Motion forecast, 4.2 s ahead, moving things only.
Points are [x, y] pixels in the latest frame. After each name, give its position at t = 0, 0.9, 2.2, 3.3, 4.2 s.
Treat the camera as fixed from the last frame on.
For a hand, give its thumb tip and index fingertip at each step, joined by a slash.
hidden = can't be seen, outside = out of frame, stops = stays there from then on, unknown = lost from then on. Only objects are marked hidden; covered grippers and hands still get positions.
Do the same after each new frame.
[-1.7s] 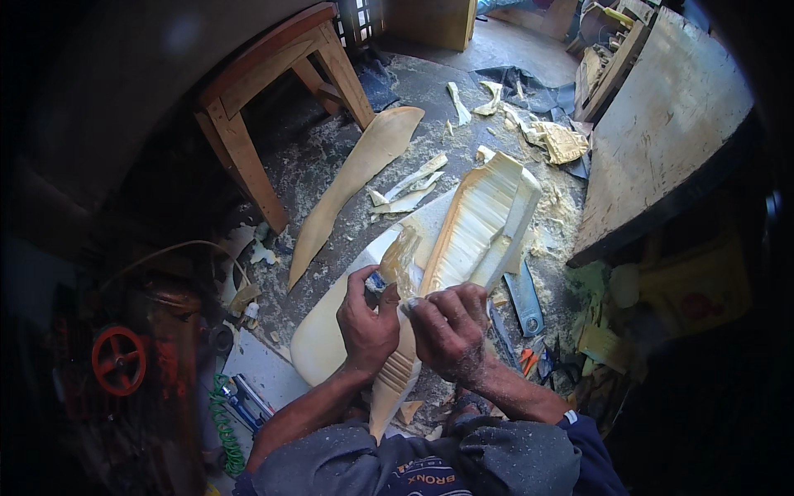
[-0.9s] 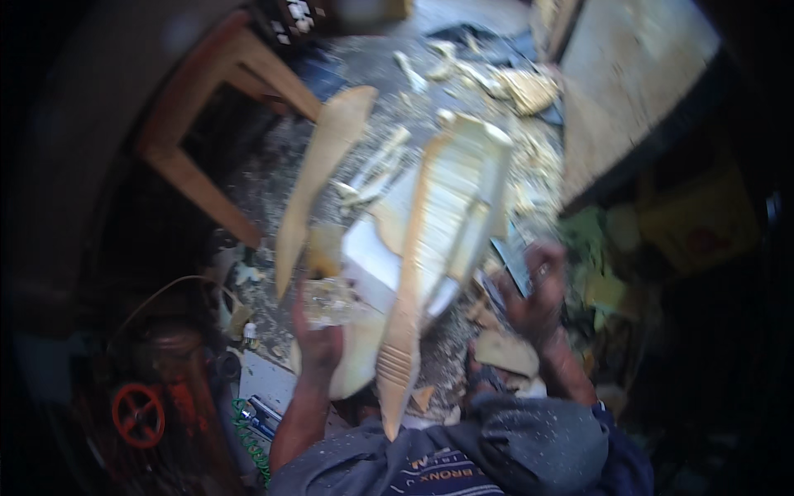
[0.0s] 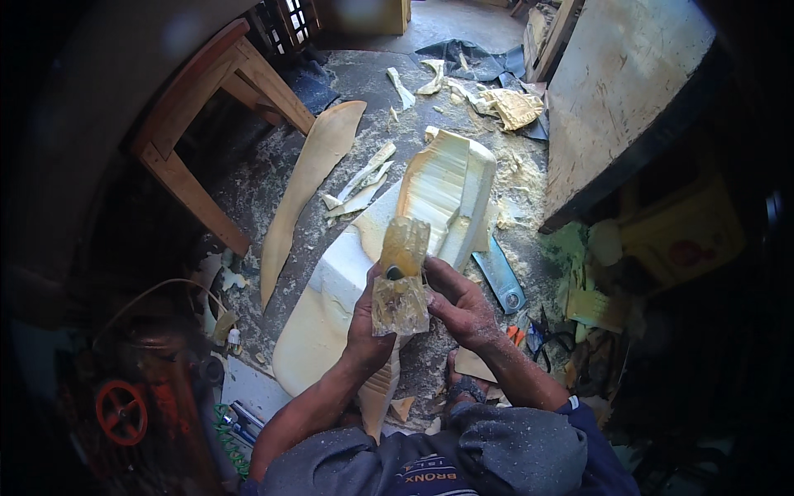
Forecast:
clear plastic glue bottle: [402, 278] [326, 268] [279, 255] [326, 253] [325, 265]
long ribbed foam strip: [424, 223] [408, 264] [361, 367] [481, 297] [467, 280]
left hand: [409, 301]/[398, 263] [320, 298]/[305, 259] [286, 272]/[254, 259] [313, 267]/[314, 244] [314, 285]/[315, 251]
right hand: [416, 293]/[413, 254] [450, 175]/[477, 157] [342, 309]/[308, 277] [533, 226]/[522, 209] [495, 194]/[486, 179]

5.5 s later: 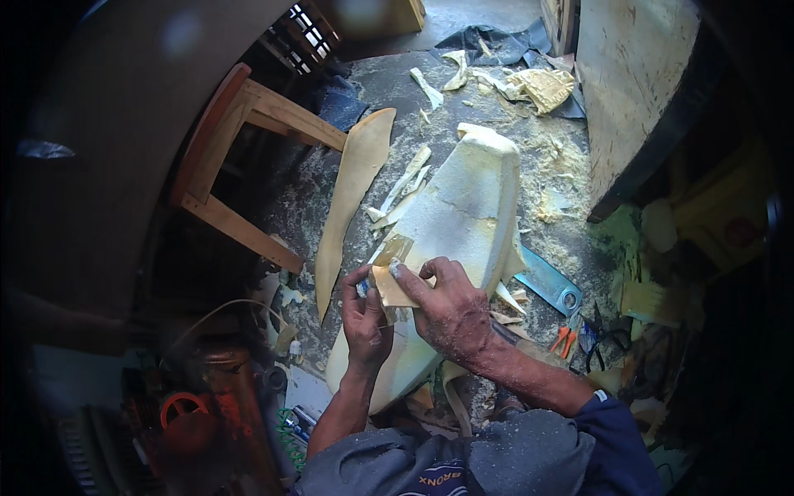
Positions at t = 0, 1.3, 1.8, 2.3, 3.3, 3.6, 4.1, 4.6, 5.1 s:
clear plastic glue bottle: [386, 263] [361, 284] [392, 293] [392, 296] [393, 274] [379, 268] [377, 266] [361, 289] [361, 292]
long ribbed foam strip: [457, 384] [501, 352] [511, 290] [509, 304] [485, 393] [473, 397] [476, 398] [522, 304] [505, 311]
left hand: [371, 291]/[368, 268] [341, 290]/[349, 268] [369, 310]/[396, 279] [370, 302]/[393, 278] [375, 281]/[378, 260] [371, 285]/[365, 267] [371, 279]/[363, 267] [352, 297]/[358, 282] [350, 304]/[354, 283]
right hand: [431, 295]/[408, 262] [498, 307]/[483, 297] [541, 205]/[538, 198] [518, 224]/[512, 215] [434, 301]/[418, 264] [410, 315]/[392, 285] [419, 331]/[401, 315] [549, 223]/[545, 225] [522, 234]/[522, 237]

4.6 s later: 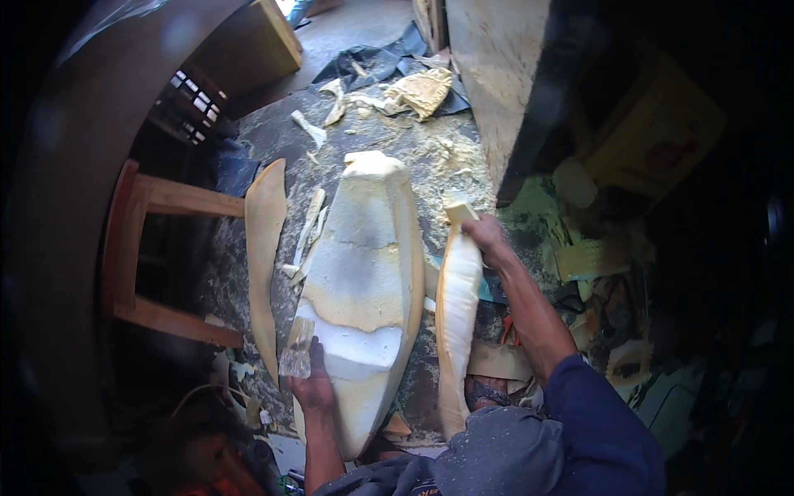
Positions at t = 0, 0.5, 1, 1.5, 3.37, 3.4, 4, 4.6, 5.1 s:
clear plastic glue bottle: [298, 347] [299, 350] [296, 345] [298, 352] hidden hidden [348, 362] [360, 365] [363, 364]
long ribbed foam strip: [457, 310] [443, 322] [442, 337] [421, 415] [464, 304] [466, 304] [452, 283] [458, 280] [463, 280]
left hand: [291, 358]/[293, 341] [292, 365]/[290, 343] [281, 366]/[290, 341] [307, 361]/[296, 343] [431, 386]/[417, 382] [436, 388]/[418, 384] [348, 379]/[345, 354] [353, 375]/[358, 360] [360, 371]/[361, 361]
right hand: [457, 225]/[454, 227] [434, 244]/[436, 245] [431, 278]/[421, 264] [339, 357]/[307, 342] [478, 228]/[468, 218] [473, 227]/[465, 217] [427, 183]/[423, 181] [418, 175]/[413, 172] [420, 179]/[412, 176]

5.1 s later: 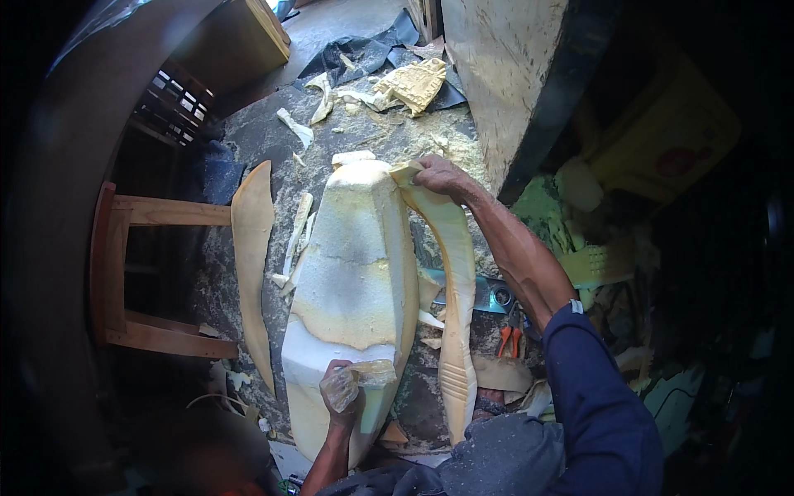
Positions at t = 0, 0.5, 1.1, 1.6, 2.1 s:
long ribbed foam strip: [459, 288] [462, 299] [461, 310] [471, 317] [453, 298]
left hand: [353, 389]/[354, 375] [354, 378]/[355, 373] [350, 384]/[355, 371] [344, 402]/[347, 366] [342, 398]/[349, 374]
right hand: [413, 182]/[404, 178] [418, 200]/[399, 192] [421, 212]/[397, 203] [419, 228]/[406, 226] [418, 184]/[403, 178]

